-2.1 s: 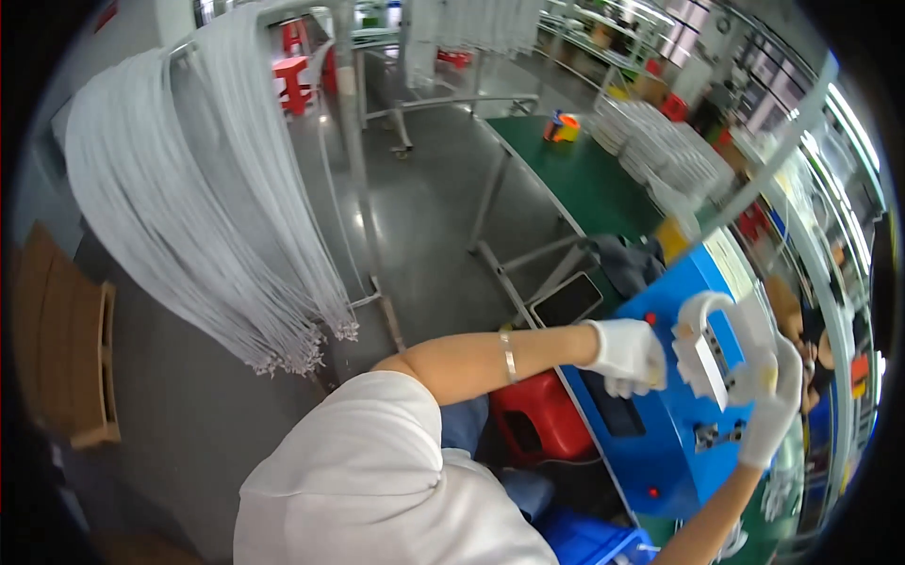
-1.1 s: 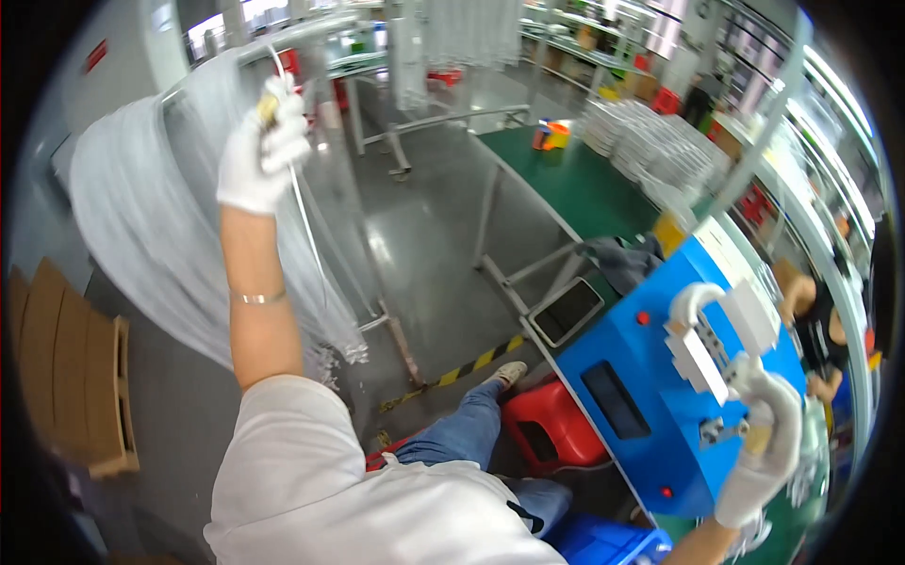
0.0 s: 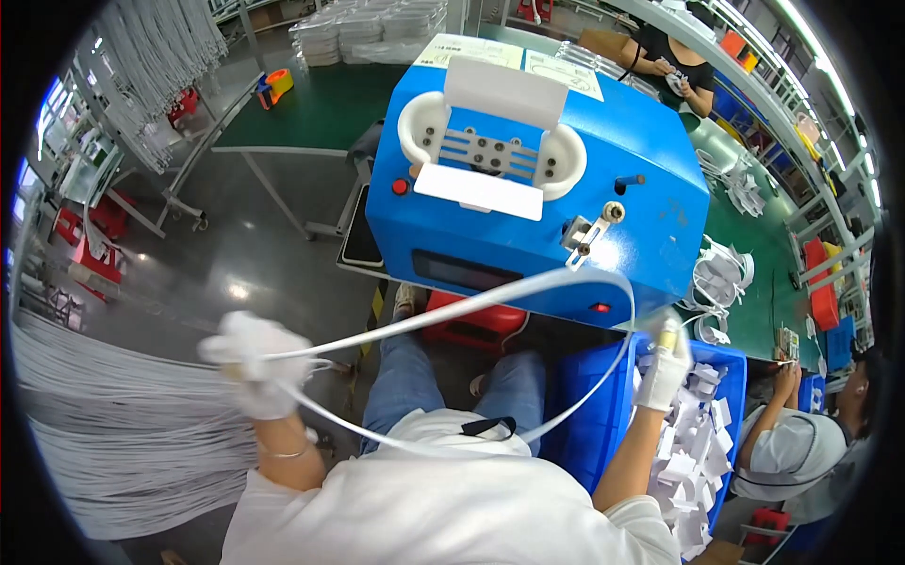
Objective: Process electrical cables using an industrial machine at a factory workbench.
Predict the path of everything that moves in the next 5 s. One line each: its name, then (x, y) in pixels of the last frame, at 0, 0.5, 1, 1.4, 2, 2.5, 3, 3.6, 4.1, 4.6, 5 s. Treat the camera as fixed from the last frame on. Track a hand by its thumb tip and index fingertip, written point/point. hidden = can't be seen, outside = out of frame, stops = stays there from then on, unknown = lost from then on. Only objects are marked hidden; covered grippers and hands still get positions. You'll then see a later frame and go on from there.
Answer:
white cable: (544, 281) (526, 424) (530, 327) (520, 341) (516, 341) (572, 392) (588, 424) (557, 378) (529, 197) (536, 200) (538, 198)
left hand: (217, 347)/(244, 368) (434, 239)/(451, 236) (379, 162)/(385, 160) (410, 153)/(406, 151) (375, 212)/(357, 169) (491, 373)/(505, 366) (527, 416)/(537, 413) (487, 419)/(501, 405) (545, 391)/(569, 336) (361, 276)/(384, 243) (287, 124)/(326, 103)
right hand: (673, 319)/(659, 307) (629, 335)/(633, 329) (688, 324)/(691, 324) (704, 301)/(703, 304) (708, 209)/(707, 210) (718, 263)/(715, 265) (689, 283)/(683, 296) (657, 265)/(638, 293) (652, 255)/(641, 274) (688, 188)/(691, 184) (687, 182)/(691, 182)

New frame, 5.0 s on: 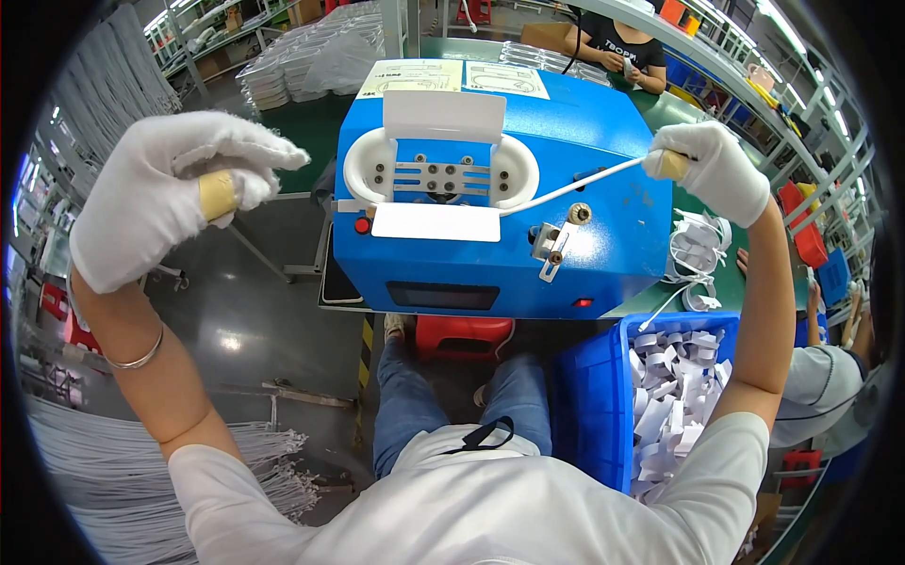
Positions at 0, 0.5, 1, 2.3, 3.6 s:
white cable: (509, 209) (475, 174) (446, 172) (436, 180) (453, 177)
white cardboard cable holder: (440, 167) (440, 167) (442, 171) (430, 184) (442, 183)
left hand: (253, 182)/(286, 155) (484, 86)/(517, 93) (361, 119)/(374, 113) (367, 126)/(383, 118) (414, 127)/(416, 105)
right hand: (653, 169)/(658, 167) (514, 56)/(504, 38) (524, 146)/(501, 124) (502, 137)/(472, 114) (489, 130)/(469, 117)

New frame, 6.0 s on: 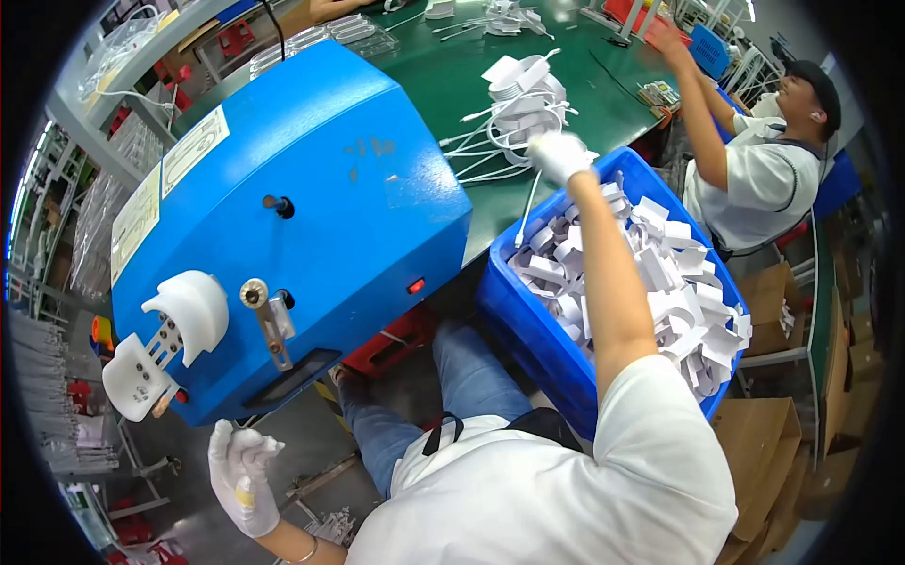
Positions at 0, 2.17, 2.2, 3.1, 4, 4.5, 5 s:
left hand: (248, 479)/(221, 418) (110, 375)/(101, 336) (111, 378)/(102, 338) (214, 387)/(230, 368) unknown
right hand: (537, 157)/(542, 153) (173, 290)/(171, 246) (172, 294)/(174, 252) (151, 276)/(133, 243) (206, 241)/(151, 225) (322, 333)/(325, 319) (429, 215)/(428, 227)

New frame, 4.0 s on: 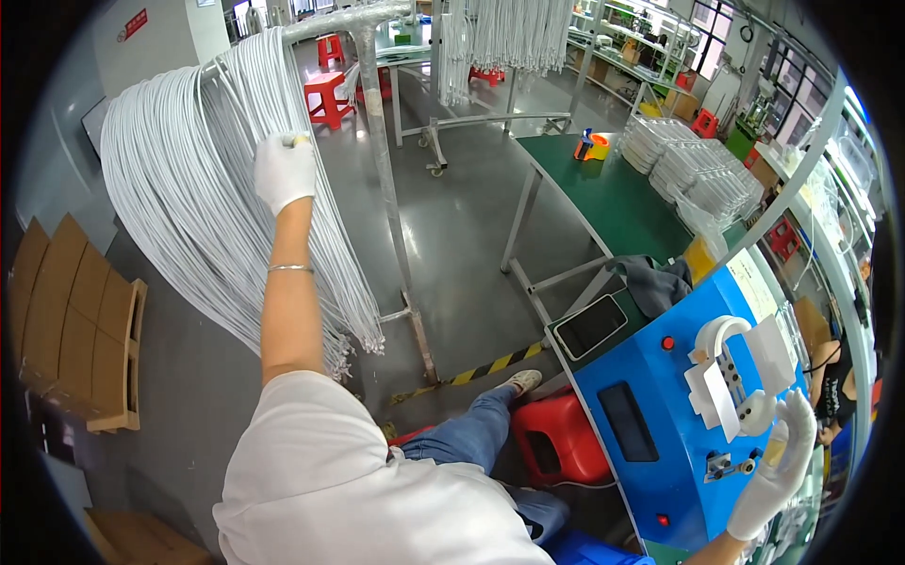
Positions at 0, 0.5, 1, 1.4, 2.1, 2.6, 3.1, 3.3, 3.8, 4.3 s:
white cable: hidden hidden hidden hidden hidden (266, 108) (394, 247) (539, 327) (505, 524) (648, 523)
bunch of white cables: (328, 226) (308, 198) (352, 184) (364, 178) (354, 179) (364, 190) (364, 190) hidden hidden hidden
left hand: (313, 141)/(294, 140) (270, 41)/(292, 33) (254, 43)/(284, 45) (265, 83)/(276, 88) (279, 72)/(277, 69) (262, 92)/(268, 90) (461, 418)/(472, 439) (606, 513)/(604, 521) (399, 417)/(394, 401) (634, 475)/(667, 455)
right hand: (779, 437)/(798, 399) (718, 501)/(710, 491) (731, 538)/(720, 534) (720, 521)/(711, 516) (705, 538)/(699, 532) (705, 522)/(698, 517) (709, 515)/(701, 506) (621, 500)/(645, 453) (621, 564)/(623, 542) (659, 560)/(650, 559)

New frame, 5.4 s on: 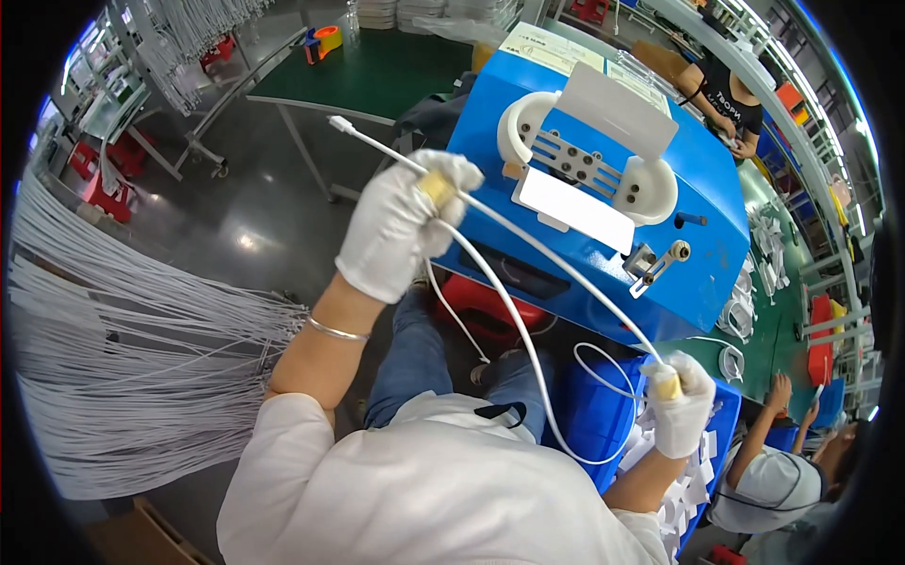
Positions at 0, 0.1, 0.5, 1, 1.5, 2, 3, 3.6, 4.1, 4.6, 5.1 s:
white cable: (544, 395) (566, 387) (435, 344) (542, 376) (557, 363) (569, 361) (583, 376) (600, 411) (602, 387) (611, 213) (587, 164)
left hand: (446, 164)/(464, 178) (426, 150)/(438, 163) (204, 118)/(238, 93) (474, 148)/(475, 143) (499, 138)/(493, 132) (497, 149)/(488, 136) (474, 374)/(479, 370) (506, 408)/(506, 406) (511, 414)/(520, 404) (537, 399)/(566, 374) (634, 90)/(678, 109)
right hand: (657, 365)/(652, 376) (672, 381)/(670, 392) (548, 450)/(556, 441) (717, 367)/(710, 365) (730, 354)/(727, 350) (768, 305)/(762, 301) (744, 322)/(737, 328) (719, 311)/(712, 328) (705, 294)/(694, 311) (704, 268)/(704, 266) (665, 84)/(664, 56)

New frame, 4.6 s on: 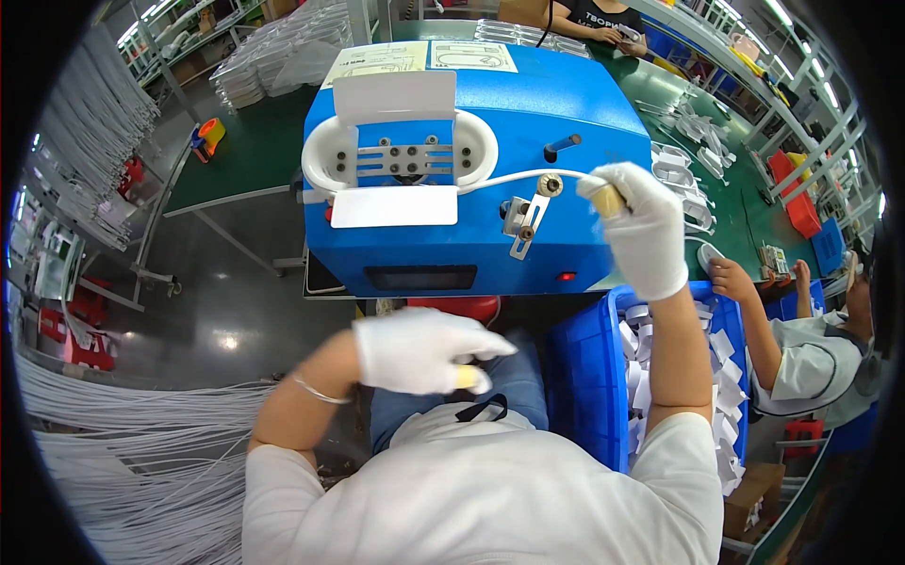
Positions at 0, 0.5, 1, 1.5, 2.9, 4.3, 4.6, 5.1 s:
white cardboard cable holder: (397, 150) (397, 150) (391, 155) (418, 151) (423, 146) (658, 194) (644, 186) (644, 186)
white cable: (467, 185) (432, 149) (411, 149) (439, 144) (432, 141) (649, 196) (637, 190) (637, 190)
left hand: (480, 387)/(504, 352) (413, 65)/(465, 54) (309, 117)/(320, 108) (365, 118)/(370, 98) (314, 133)/(301, 105) (397, 350)/(391, 284) (390, 325)/(377, 269) (415, 314)/(415, 267)
right hand: (592, 187)/(590, 185) (469, 34)/(452, 10) (459, 130)/(425, 107) (441, 86)/(436, 77) (411, 103)/(427, 104) (670, 179)/(667, 184) (676, 284)/(677, 285) (731, 294)/(731, 291)

